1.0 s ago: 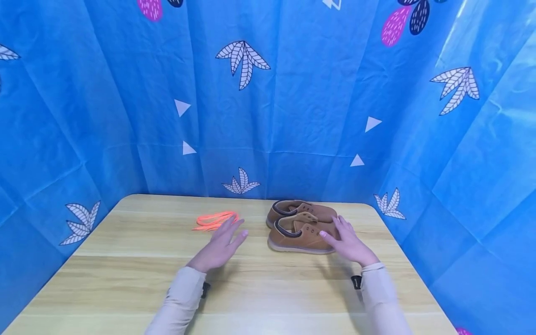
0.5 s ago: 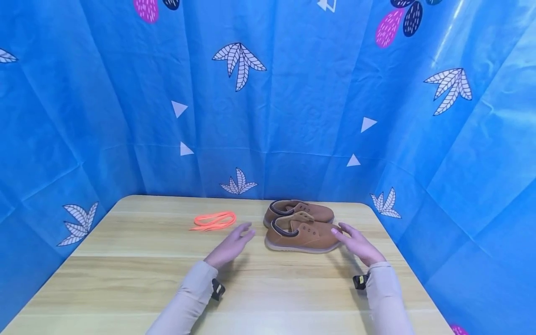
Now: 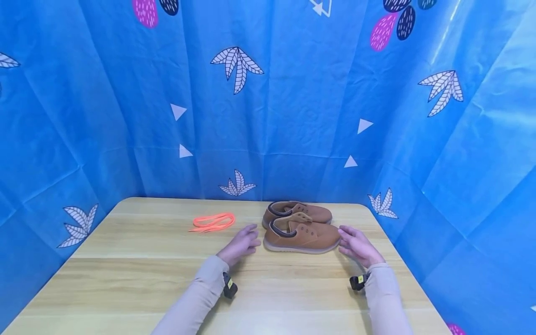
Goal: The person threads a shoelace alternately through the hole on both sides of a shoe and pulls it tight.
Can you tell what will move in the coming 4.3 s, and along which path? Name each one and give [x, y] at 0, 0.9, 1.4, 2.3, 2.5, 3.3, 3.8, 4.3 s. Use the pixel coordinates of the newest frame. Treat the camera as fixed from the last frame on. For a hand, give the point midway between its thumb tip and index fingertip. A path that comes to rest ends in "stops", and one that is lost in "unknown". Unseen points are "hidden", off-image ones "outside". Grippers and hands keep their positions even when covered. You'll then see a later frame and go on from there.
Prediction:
brown leather shoe: [301, 237] [293, 244] [278, 252] [253, 264] stops
left hand: [253, 231] [254, 245] [241, 259] [215, 271] [214, 272] [191, 221] [196, 227] [193, 219]
right hand: [336, 231] [325, 241] [308, 254] [287, 264] stops

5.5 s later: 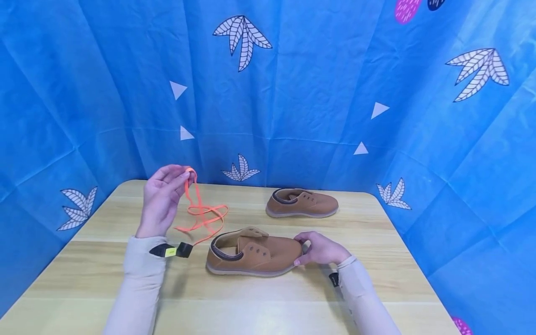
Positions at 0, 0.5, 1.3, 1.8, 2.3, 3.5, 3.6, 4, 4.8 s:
orange shoelace: [194, 195] [198, 211] [262, 237] [264, 240] [264, 240] [277, 280] [278, 282] [283, 285] [283, 279]
left hand: [180, 172] [190, 192] [252, 241] [225, 243] [209, 239] [253, 263] [256, 264] [253, 262] [252, 237]
right hand: [290, 255] [280, 231] [265, 247] [292, 242] [310, 244] [261, 261] [260, 265] [265, 270] [270, 256]

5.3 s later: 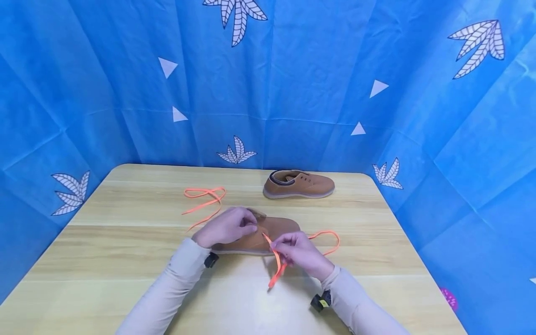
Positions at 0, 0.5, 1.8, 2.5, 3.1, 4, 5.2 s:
orange shoelace: [279, 266] [278, 267] [269, 274] [267, 286] [267, 288] [261, 252] [267, 260]
left hand: [253, 229] [254, 231] [257, 230] [258, 228] [252, 232] [251, 232] [250, 218]
right hand: [267, 251] [265, 252] [258, 251] [260, 229] [263, 231] [259, 198] [263, 218]

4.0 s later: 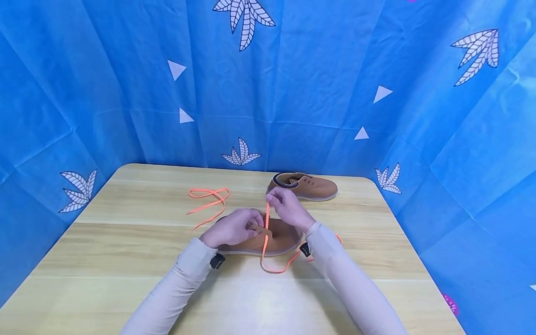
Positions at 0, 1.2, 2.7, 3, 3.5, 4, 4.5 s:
orange shoelace: [265, 252] [270, 260] [268, 254] [266, 254] [265, 243] [265, 244] [266, 238]
left hand: [255, 232] [255, 218] [255, 233] stops
right hand: [264, 199] [268, 219] [261, 214] [262, 209] [261, 197] [257, 207] [257, 190]

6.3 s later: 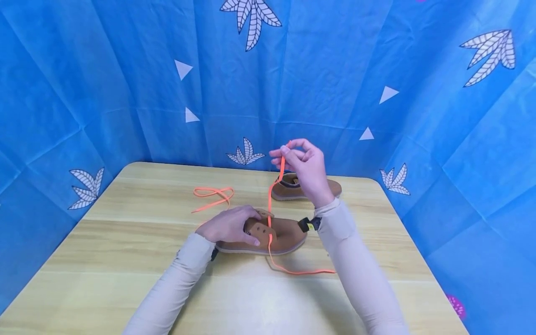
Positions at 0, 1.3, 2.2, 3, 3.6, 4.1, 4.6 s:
orange shoelace: [270, 224] [268, 239] [270, 238] [270, 244] [282, 209] [270, 238] [269, 236]
right hand: [281, 147] [286, 202] [270, 234] [267, 232] [261, 230] [269, 240] [271, 240]

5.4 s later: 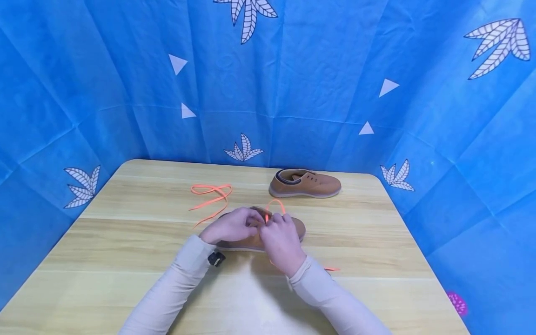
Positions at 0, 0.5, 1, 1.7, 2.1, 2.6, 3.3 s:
orange shoelace: [270, 215] [270, 215] [267, 233] [269, 235] [268, 233] [266, 223] [266, 224]
left hand: [257, 229] [261, 229] [261, 230] [262, 225] [256, 199] [242, 174] [224, 188]
right hand: [264, 236] [268, 239] [263, 234] [278, 238] [279, 235] stops

